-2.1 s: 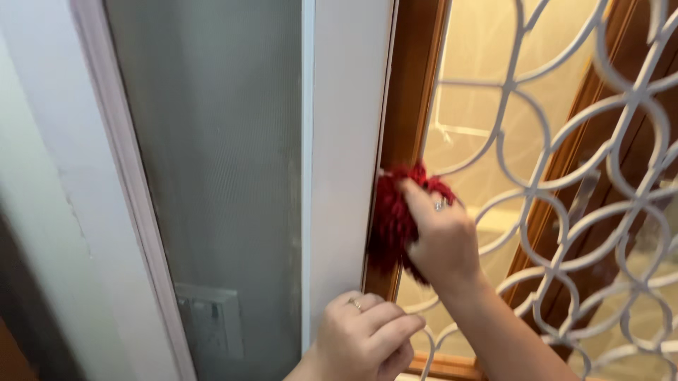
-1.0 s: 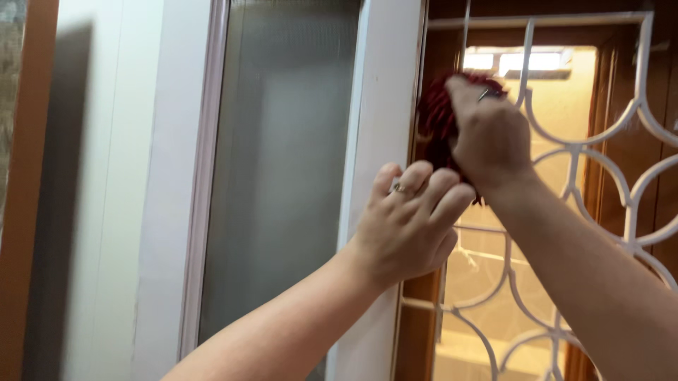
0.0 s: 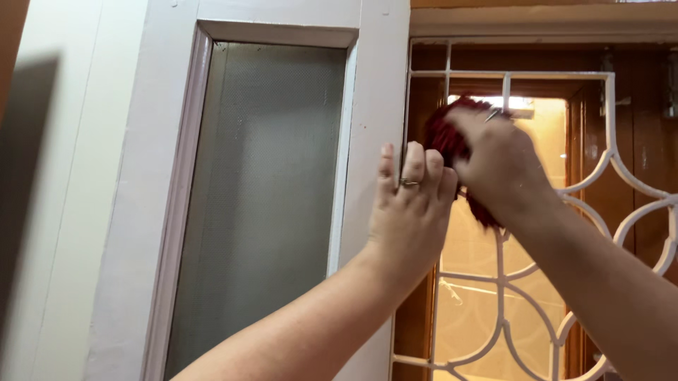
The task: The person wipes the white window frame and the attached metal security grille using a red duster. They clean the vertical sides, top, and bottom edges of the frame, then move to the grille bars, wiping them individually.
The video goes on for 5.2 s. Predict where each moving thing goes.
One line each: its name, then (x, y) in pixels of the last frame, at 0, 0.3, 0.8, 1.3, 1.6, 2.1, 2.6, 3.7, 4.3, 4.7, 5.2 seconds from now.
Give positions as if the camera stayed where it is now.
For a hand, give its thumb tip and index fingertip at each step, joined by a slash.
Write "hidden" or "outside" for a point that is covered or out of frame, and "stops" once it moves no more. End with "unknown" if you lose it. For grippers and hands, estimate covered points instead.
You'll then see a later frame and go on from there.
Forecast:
red chenille duster: (453, 138) (466, 110) outside (503, 121) (498, 176) (548, 159) (559, 200) (547, 206) (545, 248) (529, 251) (565, 293)
left hand: (433, 204)/(438, 162) (489, 209)/(471, 150) (502, 215)/(467, 172) (449, 162)/(452, 137) (450, 158)/(456, 136) (460, 157)/(468, 130) (462, 156)/(472, 136) (450, 149)/(464, 131) (515, 249)/(507, 247) (538, 337)/(553, 304) (535, 347)/(525, 318)
right hand: (449, 151)/(448, 128) (466, 101)/(474, 66) (664, 82)/outside (468, 116)/(469, 111) (472, 176)/(461, 176) (543, 116)/(558, 85) (558, 165)/(526, 157) (544, 172)/(518, 181) (539, 167)/(528, 191) (523, 180)/(518, 188) (530, 174)/(544, 168)

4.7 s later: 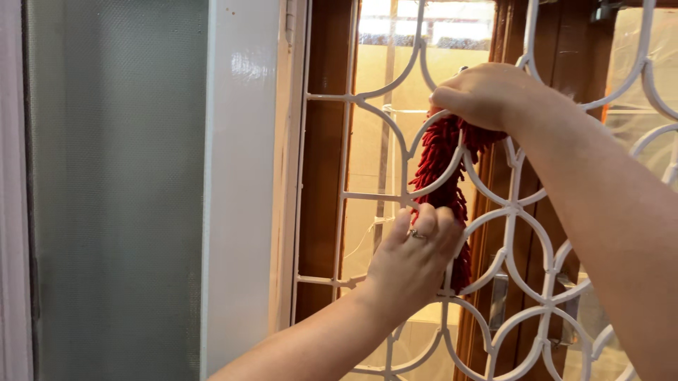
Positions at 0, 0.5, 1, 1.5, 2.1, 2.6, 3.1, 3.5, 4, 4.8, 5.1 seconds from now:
red chenille duster: (445, 175) (469, 212) (475, 210) (464, 195) (450, 257) (458, 272) (460, 284) (456, 303) (447, 302) (422, 289) (421, 293)
left hand: (437, 253)/(452, 221) (438, 262)/(433, 237) (458, 224)/(463, 193) (465, 246)/(438, 247) (464, 259)/(442, 242) (468, 263)/(444, 253) (459, 269)/(438, 258) (412, 304)/(418, 290) (402, 346)/(419, 300) (434, 347)/(390, 300) (407, 333)/(401, 307)
right hand: (443, 99)/(442, 110) (448, 92)/(463, 84) (450, 94)/(464, 90) (471, 184)/(477, 157) (468, 209)/(483, 184) outside/(453, 353) (428, 373)/(465, 313) (425, 369)/(463, 309) (428, 366)/(459, 294) (434, 331)/(451, 264) (421, 333)/(428, 226)

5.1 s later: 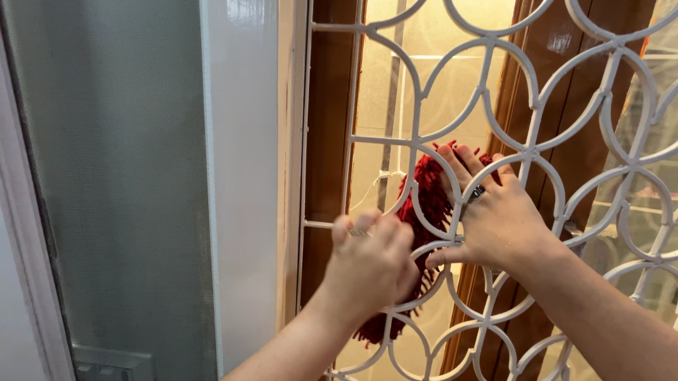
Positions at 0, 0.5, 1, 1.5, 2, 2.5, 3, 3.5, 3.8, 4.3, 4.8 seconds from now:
red chenille duster: (422, 222) (406, 233) (398, 236) (392, 219) (377, 205) (373, 238) (374, 279) (379, 269) (378, 275) (397, 316) (404, 322)
left hand: (406, 258)/(402, 235) (362, 195)/(407, 184) (375, 194)/(401, 187) (368, 184)/(384, 160) (378, 185)/(378, 189) (370, 215)/(369, 217) (346, 284)/(348, 277) (332, 312)/(345, 272) (359, 301)/(371, 256) (390, 273)/(394, 262) (391, 260)/(392, 261)
right hand: (420, 258)/(434, 158) (417, 259)/(416, 161) (407, 260)/(406, 166) (478, 271)/(481, 215) (502, 316)/(512, 277) (367, 314)/(355, 275) (337, 309)/(337, 307) (356, 292)/(364, 268) (351, 316)/(353, 291) (456, 335)/(450, 319) (417, 316)/(434, 288)

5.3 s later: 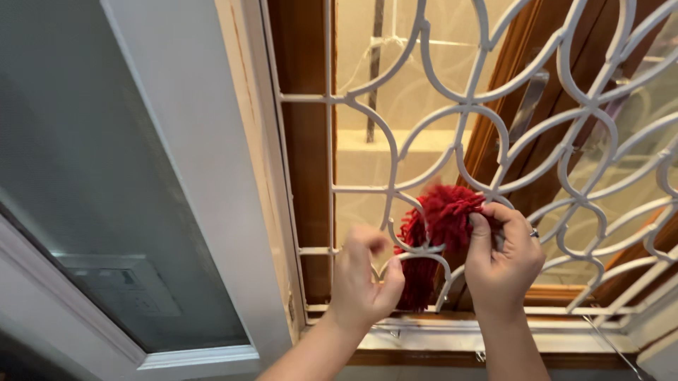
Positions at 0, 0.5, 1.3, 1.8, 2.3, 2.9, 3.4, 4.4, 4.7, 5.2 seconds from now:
red chenille duster: (436, 233) (561, 274) (507, 332) (420, 306) (385, 277) (382, 269) (403, 276) (403, 271) (399, 277) (381, 272)
left hand: (396, 257)/(383, 237) (453, 309)/(419, 260) (508, 302)/(493, 297) (431, 284)/(416, 265) (385, 316)/(383, 306) (373, 336)/(372, 329) (372, 340)/(353, 296) (368, 324)/(353, 299) (371, 331)/(358, 309) (380, 329)/(364, 313)
right hand: (475, 208)/(485, 205) outside (557, 326)/(556, 323) (422, 325)/(427, 309) (387, 288)/(397, 269) (411, 268)/(396, 252) (410, 283)/(405, 263) (407, 274)/(401, 259) (397, 275)/(399, 269) (393, 284)/(390, 266)

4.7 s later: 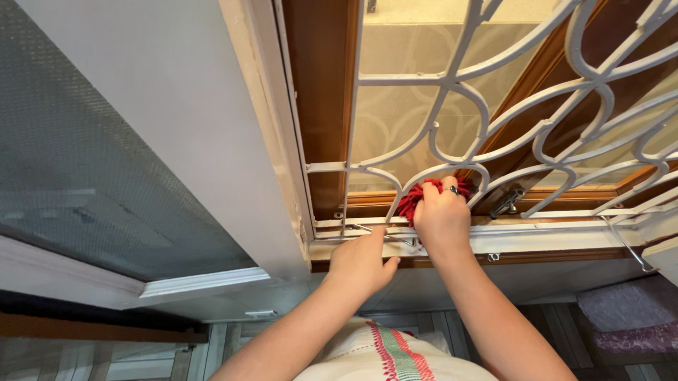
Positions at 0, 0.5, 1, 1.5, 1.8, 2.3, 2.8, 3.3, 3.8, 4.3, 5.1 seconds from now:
red chenille duster: (426, 201) (406, 197) (407, 203) (453, 239) (390, 215) (373, 196) (370, 193) (369, 201) (375, 204) (354, 210) (356, 187)
left hand: (395, 261)/(379, 236) (404, 258)/(384, 240) (403, 264)/(385, 247) (410, 253)/(401, 241) (380, 251)/(378, 233) (375, 290)/(373, 276) (355, 313)/(361, 303) (352, 319)/(361, 309) (356, 317)/(365, 307) (340, 315)/(344, 296) (332, 327)/(338, 314)
right hand: (423, 200)/(426, 192) (421, 210)/(418, 190) (420, 194)/(417, 183) (471, 240)/(476, 226) (396, 249)/(396, 228) (360, 221)/(368, 189) (378, 195)/(386, 169) (355, 220)/(360, 178) (367, 223)/(401, 226) (339, 243)/(322, 219) (334, 207)/(331, 184)

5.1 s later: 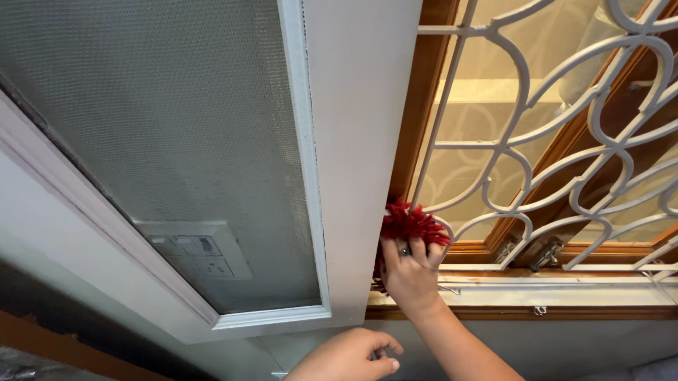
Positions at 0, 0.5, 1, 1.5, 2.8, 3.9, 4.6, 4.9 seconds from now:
red chenille duster: (408, 233) (412, 275) (401, 262) (393, 268) (432, 219) (438, 231) (427, 173) (414, 150)
left hand: (394, 367)/(396, 356) (401, 358)/(406, 353) (407, 373)/(416, 367) (412, 369)/(417, 360) (440, 283)/(407, 241) (422, 279)/(417, 264) (438, 244)/(432, 218) (434, 266)/(418, 221)
right hand: (388, 252)/(386, 231) (416, 287)/(428, 270) (404, 257)/(412, 223) (402, 273)/(403, 247) (443, 206)/(464, 164) (451, 210)/(467, 181) (420, 170)/(447, 128) (405, 173)/(437, 111)

